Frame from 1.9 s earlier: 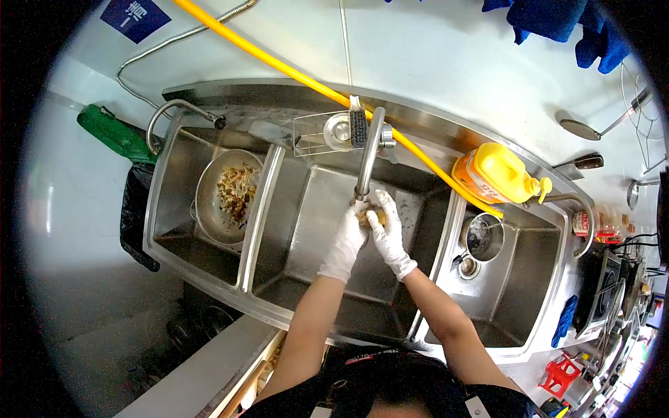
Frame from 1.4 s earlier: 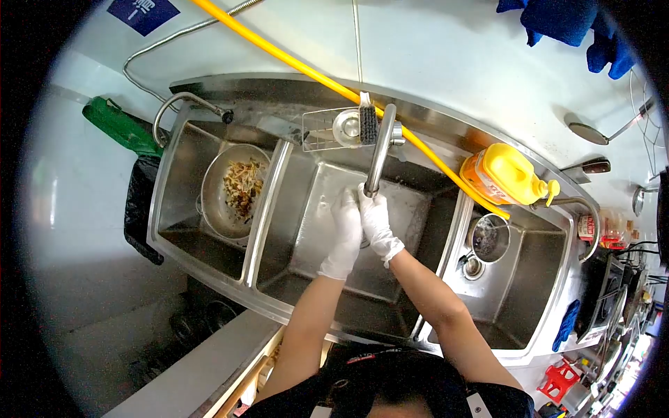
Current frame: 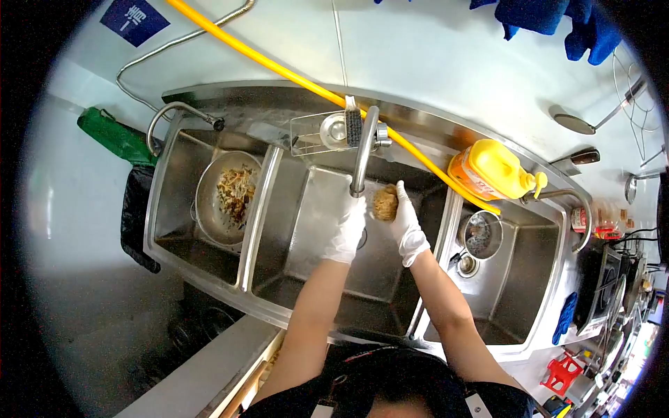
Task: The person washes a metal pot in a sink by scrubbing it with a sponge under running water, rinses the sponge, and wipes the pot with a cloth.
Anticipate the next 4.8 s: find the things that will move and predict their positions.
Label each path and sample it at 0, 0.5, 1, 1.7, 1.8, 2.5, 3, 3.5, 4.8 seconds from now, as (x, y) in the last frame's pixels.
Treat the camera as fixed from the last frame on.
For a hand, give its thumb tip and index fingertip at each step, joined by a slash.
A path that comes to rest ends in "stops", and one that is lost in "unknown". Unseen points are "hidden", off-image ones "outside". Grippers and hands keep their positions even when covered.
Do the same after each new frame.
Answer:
golden mesh scrubber: (385, 204) (351, 215) (343, 208) (347, 199) (349, 199) (375, 235) (347, 208) (372, 217) hidden
left hand: (354, 182)/(364, 188) (331, 196)/(352, 196) (308, 204)/(323, 192) (304, 218)/(314, 215) (302, 224)/(311, 220) (290, 244)/(302, 240) (323, 225)/(341, 228) (350, 190)/(363, 192) (333, 192)/(348, 196)
right hand: (400, 181)/(384, 188) (358, 191)/(349, 198) (343, 191)/(339, 188) (353, 189)/(348, 187) (351, 188)/(344, 189) (372, 235)/(373, 227) (354, 209)/(355, 199) (365, 217)/(374, 197) (339, 193)/(341, 203)

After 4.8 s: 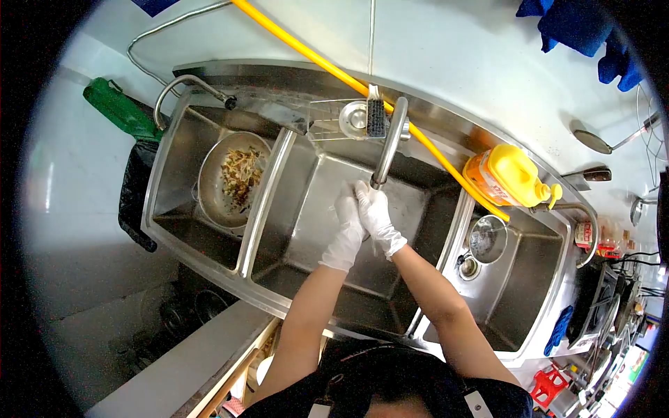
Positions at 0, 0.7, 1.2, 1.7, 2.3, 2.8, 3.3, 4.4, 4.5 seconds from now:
golden mesh scrubber: hidden (356, 225) (318, 206) (328, 165) (340, 120) (331, 121) stops
left hand: (347, 182)/(362, 187) (344, 207)/(353, 210) (306, 168)/(313, 185) (346, 239)/(342, 236) (344, 100)/(316, 88) (303, 162)/(303, 158) (365, 174)/(377, 171) (382, 193)/(391, 190) (382, 197)/(386, 191)
right hand: (354, 183)/(354, 193) (382, 206)/(383, 201) (388, 222)/(387, 226) (388, 241)/(389, 243) (393, 269)/(394, 266) (443, 281)/(436, 280) (386, 226)/(378, 209) (369, 182)/(367, 183) (380, 184)/(381, 181)

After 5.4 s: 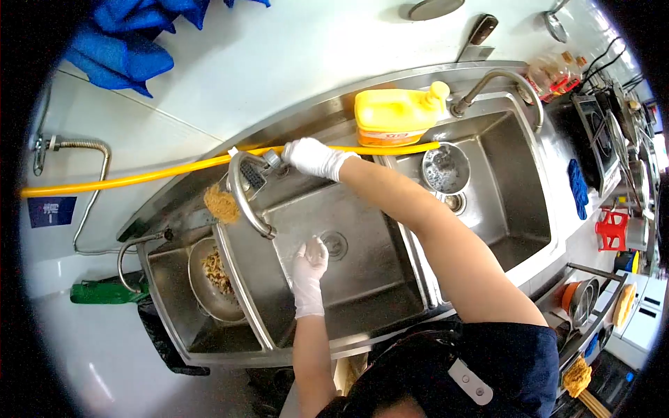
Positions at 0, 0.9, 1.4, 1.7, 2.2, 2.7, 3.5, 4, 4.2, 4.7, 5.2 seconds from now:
metal saucepan with black handle: (445, 169) (445, 169) (445, 169) (437, 172) (447, 166) (450, 163) (448, 164) (450, 163) (457, 167) (465, 178) (463, 177)
beige scouring cloth: hidden (424, 265) (463, 204) (441, 166) (464, 223) (456, 206) (455, 203) (475, 169) (449, 159) (437, 164) (452, 165)
left hand: (300, 245)/(308, 236) (360, 247)/(361, 245) (426, 235)/(414, 234) (428, 243)/(426, 244) (450, 239)/(448, 234) (454, 234)/(455, 234) (456, 236)/(456, 239) (465, 204)/(464, 213) (471, 210)/(468, 219) (478, 221)/(476, 230) (474, 227)/(472, 235)
right hand: (294, 158)/(294, 157) (437, 266)/(425, 264) (469, 206)/(462, 198) (444, 170)/(441, 167) (464, 220)/(461, 215) (451, 209)/(450, 209) (451, 197)/(450, 197) (476, 171)/(477, 160) (458, 163)/(455, 159) (433, 166)/(428, 164) (464, 176)/(461, 170)

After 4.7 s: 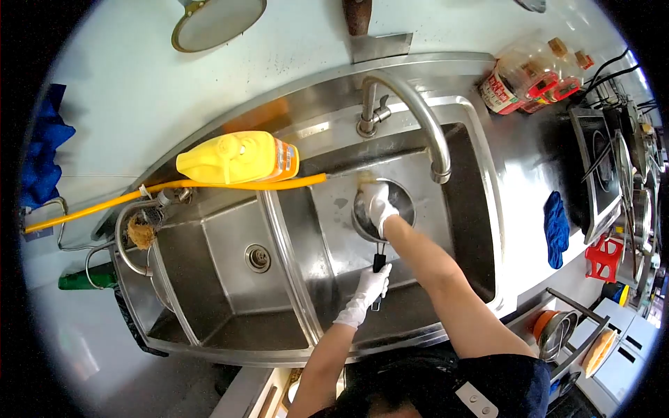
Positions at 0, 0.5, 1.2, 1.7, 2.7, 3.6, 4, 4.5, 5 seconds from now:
metal saucepan with black handle: (383, 210) (371, 212) (365, 206) (362, 207) (359, 189) (349, 189) (353, 207) (371, 192) (366, 184)
beige scouring cloth: (365, 184) (372, 191) (366, 195) (357, 194) (405, 214) (419, 251) (413, 246) (418, 254) (417, 249)
left hand: (390, 264)/(386, 274) (378, 273)/(373, 283) (369, 270)/(365, 277) (364, 269)/(360, 275) (340, 250)/(340, 251) (320, 231)/(306, 228) (332, 243)/(341, 258) (346, 215)/(344, 217) (343, 166)/(345, 162)
right hand: (359, 187)/(355, 184) (385, 205)/(383, 198) (368, 208)/(368, 205) (362, 202)/(361, 198) (403, 208)/(406, 206) (414, 248)/(417, 249) (410, 243)/(414, 241) (413, 249)/(418, 249) (415, 247)/(420, 245)

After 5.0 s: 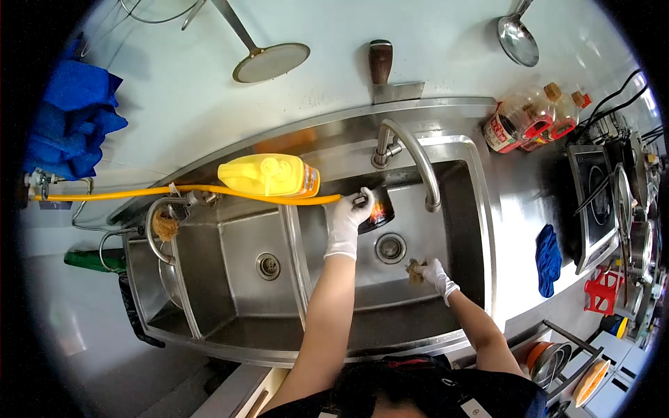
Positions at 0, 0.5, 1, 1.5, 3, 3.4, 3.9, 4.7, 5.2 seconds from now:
metal saucepan with black handle: (375, 209) (371, 211) (372, 222) (411, 213) (387, 213) (392, 236) (376, 231) (379, 217) (390, 218)
beige scouring cloth: (416, 271) (412, 275) (418, 277) (403, 267) (413, 281) (415, 282) (421, 282) (436, 256) (360, 226)
left hand: (357, 191)/(358, 188) (351, 192)/(353, 190) (381, 250)/(378, 255) (382, 217)/(380, 214) (350, 222)/(346, 222) (355, 264)/(349, 252) (369, 271)/(372, 278) (374, 278)/(370, 279) (385, 278)/(379, 283)
right hand: (414, 268)/(419, 267) (408, 274)/(415, 274) (418, 276)/(423, 274) (405, 254)/(397, 255) (417, 268)/(407, 270) (421, 268)/(411, 272) (425, 268)/(415, 271) (444, 244)/(434, 245) (355, 224)/(362, 216)

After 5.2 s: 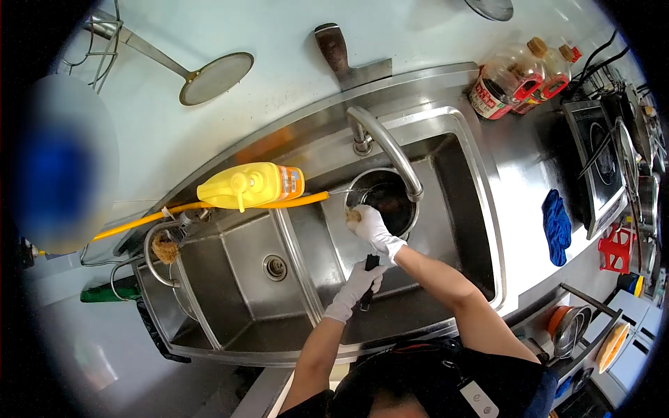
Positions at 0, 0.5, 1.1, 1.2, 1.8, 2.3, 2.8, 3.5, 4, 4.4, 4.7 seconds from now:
metal saucepan with black handle: (383, 205) (389, 206) (378, 212) (382, 211) (379, 216) (382, 215) (372, 215) (379, 227) (380, 229) (388, 227) (388, 229)
beige scouring cloth: (353, 217) (364, 184) (363, 198) (372, 194) (365, 197) (357, 199) (356, 236) (366, 236) (383, 209) (365, 213) (381, 242)
left hand: (386, 268)/(381, 273) (393, 271)/(388, 276) (376, 273)/(375, 273) (376, 273)/(374, 274) (378, 278)/(373, 280) (386, 276)/(382, 280) (374, 275)/(370, 278) (370, 279)/(365, 276) (367, 282)/(365, 281) (380, 287)/(374, 289) (381, 288)/(375, 291)
right hand: (348, 216)/(354, 207) (354, 190)/(360, 185) (376, 205)/(369, 194) (385, 202)/(380, 192) (382, 210)/(385, 206) (354, 200)/(358, 195) (354, 245)/(357, 237) (360, 241)/(357, 239) (390, 219)/(389, 213) (366, 217)/(367, 215) (381, 240)/(380, 237)

